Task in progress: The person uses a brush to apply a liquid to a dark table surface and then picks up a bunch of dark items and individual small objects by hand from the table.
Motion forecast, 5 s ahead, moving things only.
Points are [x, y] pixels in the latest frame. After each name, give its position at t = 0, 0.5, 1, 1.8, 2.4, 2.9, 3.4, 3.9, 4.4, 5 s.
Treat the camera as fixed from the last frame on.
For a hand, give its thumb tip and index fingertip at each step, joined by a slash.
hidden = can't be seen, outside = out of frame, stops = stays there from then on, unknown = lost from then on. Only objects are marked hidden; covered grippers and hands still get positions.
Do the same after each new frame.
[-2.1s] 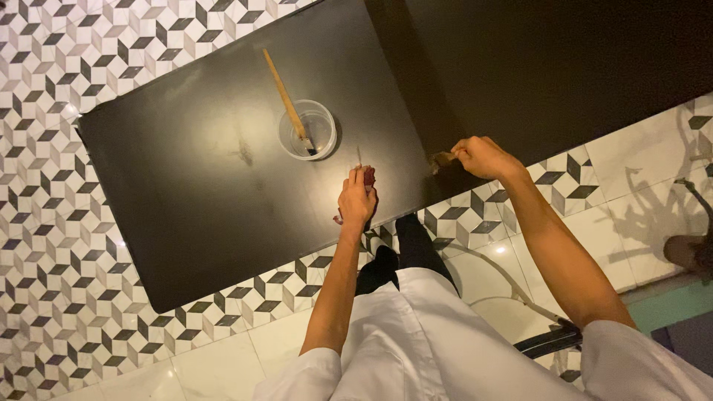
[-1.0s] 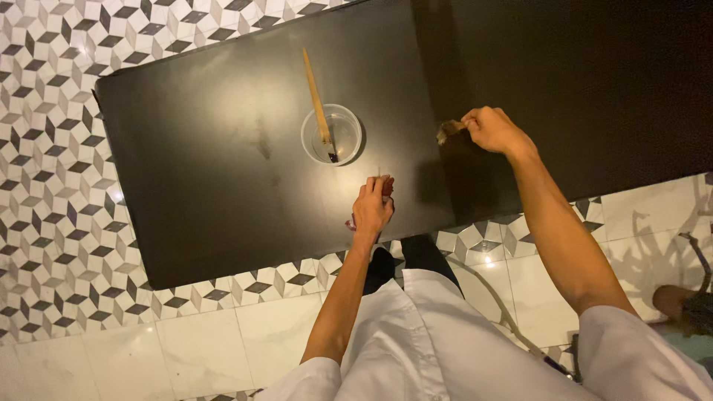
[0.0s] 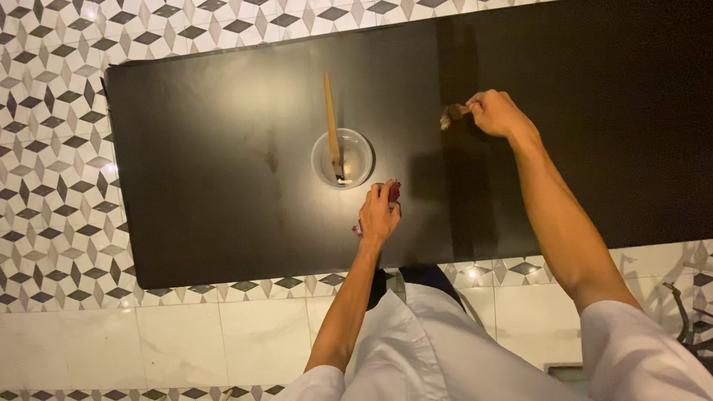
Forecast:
short paintbrush with orange-tipped handle: [462, 110] [460, 84] [454, 61] [450, 21] [449, 32] [447, 43] [451, 52] [455, 74] [458, 96] [463, 124]
right hand: [474, 103]/[470, 103] [471, 80]/[468, 80] [465, 56]/[461, 53] [457, 23]/[457, 20] [455, 35]/[455, 30] [454, 46]/[452, 40] [458, 56]/[456, 51] [463, 77]/[461, 70] [468, 101]/[465, 94] [470, 128]/[469, 121]

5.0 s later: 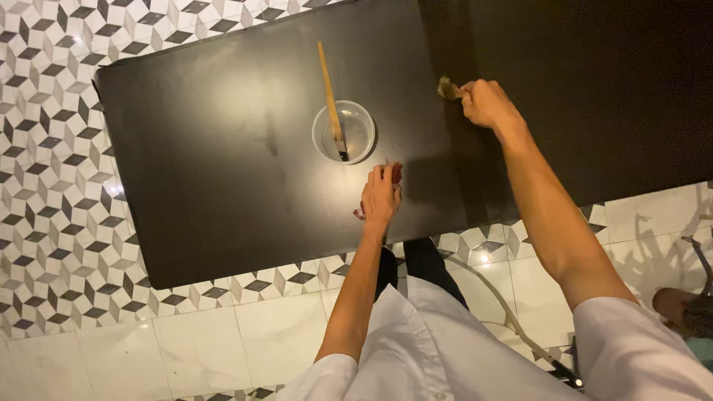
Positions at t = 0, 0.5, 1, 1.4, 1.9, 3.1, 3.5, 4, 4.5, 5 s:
short paintbrush with orange-tipped handle: [459, 92] [466, 122] [474, 146] [476, 168] [480, 196] [494, 257] [488, 263] [412, 172] [381, 142] [360, 144]
maroon striped cloth: [394, 176] [393, 184] [393, 187] [393, 187] [391, 188] [392, 190] [392, 193] [397, 202] [393, 202] [413, 201]
left hand: [396, 188]/[393, 163] [396, 196]/[393, 167] [395, 197]/[393, 172] [394, 198]/[391, 175] [392, 200]/[390, 176] [391, 202]/[392, 178] [392, 206]/[392, 183] [401, 216]/[398, 190] [403, 209]/[394, 187] [408, 183]/[397, 167]
right hand: [466, 95]/[464, 89] [472, 123]/[467, 115] [476, 145]/[472, 135] [476, 167]/[474, 155] [484, 195]/[480, 190] [493, 255]/[489, 239] [497, 258]/[485, 245] [426, 161]/[419, 150] [388, 128]/[387, 116] [415, 176]/[406, 171]

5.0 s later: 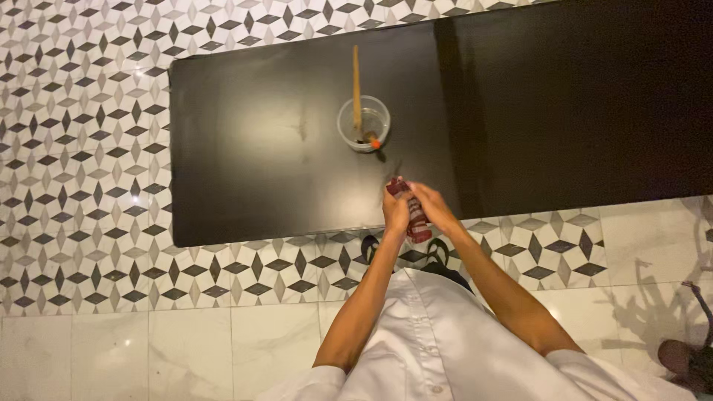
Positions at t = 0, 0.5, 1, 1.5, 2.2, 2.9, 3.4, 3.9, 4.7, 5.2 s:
maroon striped cloth: [412, 209] [445, 207] [469, 220] [460, 221] [457, 218] [456, 217] [456, 216] [454, 215] [446, 191] [446, 174]
left hand: [409, 190]/[400, 176] [449, 198]/[436, 185] [463, 216]/[452, 211] [459, 225]/[445, 216] [457, 226]/[447, 212] [453, 222]/[446, 209] [455, 224]/[452, 215] [447, 219]/[449, 211] [436, 197]/[437, 188] [440, 180]/[438, 174]
right hand: [415, 186]/[408, 183] [449, 222]/[446, 207] [477, 228]/[478, 212] [474, 226]/[473, 215] [468, 220]/[467, 209] [466, 226]/[462, 210] [466, 222]/[462, 209] [464, 218]/[459, 204] [456, 193]/[453, 179] [458, 175]/[453, 162]

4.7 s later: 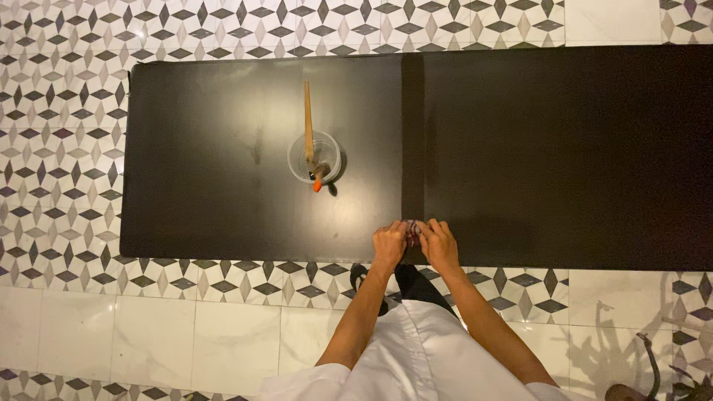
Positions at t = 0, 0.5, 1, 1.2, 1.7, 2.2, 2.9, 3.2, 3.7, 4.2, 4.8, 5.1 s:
maroon striped cloth: [412, 232] [415, 214] [420, 190] [421, 181] [421, 159] [421, 143] [417, 120] [418, 111] [416, 94] [414, 84] [419, 75] [423, 74]
left hand: [403, 235]/[404, 227] [408, 218]/[407, 213] [413, 192]/[411, 187] [414, 181]/[411, 179] [415, 160]/[412, 159] [413, 147]/[411, 143] [411, 121]/[409, 121] [410, 113]/[408, 111] [410, 96]/[408, 94] [406, 89]/[406, 75] [410, 82]/[415, 64] [414, 79]/[420, 63]
right hand: [421, 237]/[419, 223] [426, 218]/[422, 204] [431, 194]/[428, 181] [431, 184]/[428, 171] [432, 162]/[428, 149] [430, 146]/[428, 133] [428, 122]/[424, 111] [427, 112]/[422, 100] [426, 97]/[421, 85] [422, 89]/[421, 77] [421, 83]/[427, 71] [423, 86]/[431, 73]

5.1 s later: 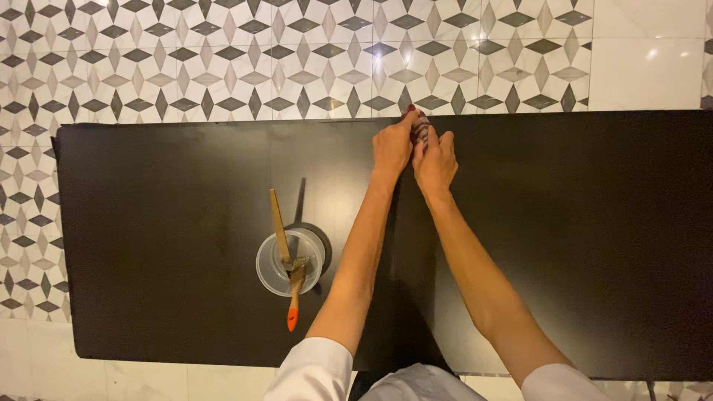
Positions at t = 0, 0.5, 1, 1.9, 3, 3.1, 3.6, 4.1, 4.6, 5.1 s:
maroon striped cloth: [420, 127] [423, 155] [421, 197] [416, 270] [407, 324] [405, 329] [406, 337] [400, 343] [401, 339] [401, 322]
left hand: [408, 132]/[417, 111] [413, 159]/[420, 139] [412, 204]/[415, 185] [407, 274]/[408, 255] [401, 329]/[397, 311] [401, 336]/[397, 318] [403, 346]/[399, 329] [397, 353]/[395, 340] [392, 342]/[397, 333] [392, 326]/[398, 317]
right hand: [420, 144]/[431, 127] [423, 173]/[433, 156] [421, 215]/[431, 198] [423, 288]/[426, 273] [421, 336]/[416, 323] [420, 340]/[415, 327] [418, 348]/[417, 334] [403, 351]/[412, 337] [400, 348]/[410, 336] [402, 334]/[413, 321]

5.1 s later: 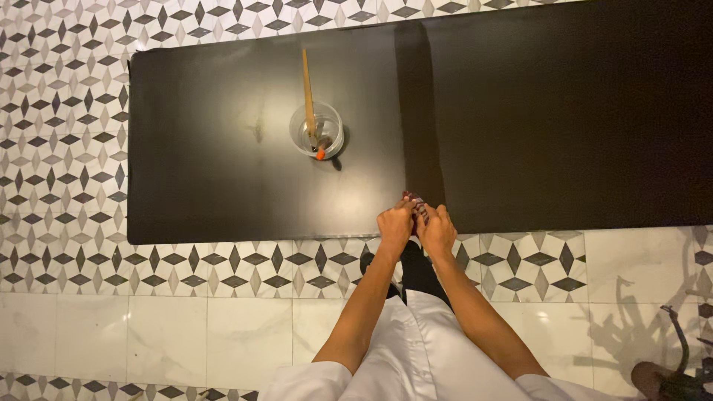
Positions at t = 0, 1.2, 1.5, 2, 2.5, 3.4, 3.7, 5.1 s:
maroon striped cloth: [417, 206] [417, 157] [416, 143] [415, 117] [412, 96] [412, 64] [412, 59] [430, 88]
left hand: [409, 211]/[413, 201] [407, 161]/[409, 150] [407, 147]/[409, 140] [409, 125]/[410, 114] [404, 100]/[406, 92] [410, 73]/[403, 59] [407, 63]/[405, 48] [422, 96]/[424, 78]
right hand: [418, 216]/[427, 205] [418, 165]/[424, 152] [418, 153]/[424, 140] [418, 127]/[423, 114] [414, 103]/[419, 92] [412, 73]/[420, 64] [411, 70]/[419, 61] [426, 101]/[436, 93]

